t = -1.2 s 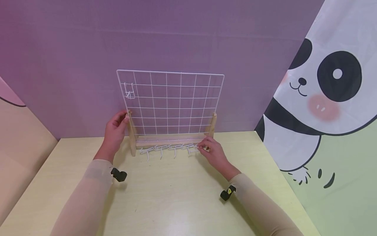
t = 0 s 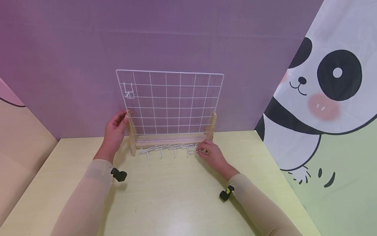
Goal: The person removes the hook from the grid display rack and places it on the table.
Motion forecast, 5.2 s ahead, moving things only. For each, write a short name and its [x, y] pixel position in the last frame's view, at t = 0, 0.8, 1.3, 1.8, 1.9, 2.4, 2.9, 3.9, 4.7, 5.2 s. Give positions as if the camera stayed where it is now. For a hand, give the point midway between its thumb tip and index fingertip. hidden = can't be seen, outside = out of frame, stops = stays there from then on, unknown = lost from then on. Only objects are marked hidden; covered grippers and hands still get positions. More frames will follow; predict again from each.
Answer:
right hand: [192, 151] [191, 155] [190, 156] [190, 157] [190, 157] [188, 153] [179, 144] [145, 118] [127, 99] [123, 98]

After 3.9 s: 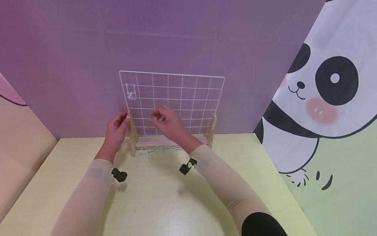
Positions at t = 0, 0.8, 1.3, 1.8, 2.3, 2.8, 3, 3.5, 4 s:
white wire hook: [131, 94] [131, 94] [131, 94] [130, 95] [130, 95] [134, 92] [135, 91] [135, 95] [143, 105]
right hand: [147, 119] [129, 100] [125, 98] [124, 99] [124, 98] [126, 94] [126, 92] [128, 96] [137, 107]

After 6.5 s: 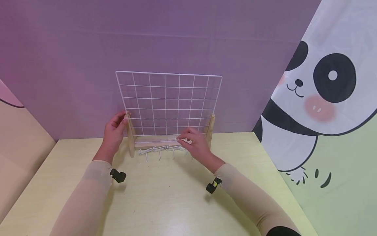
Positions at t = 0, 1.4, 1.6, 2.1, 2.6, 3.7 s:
white wire hook: [181, 140] [178, 149] [178, 150] [177, 152] stops
right hand: [173, 140] [172, 150] [173, 150] [172, 152] [173, 155] [173, 158]

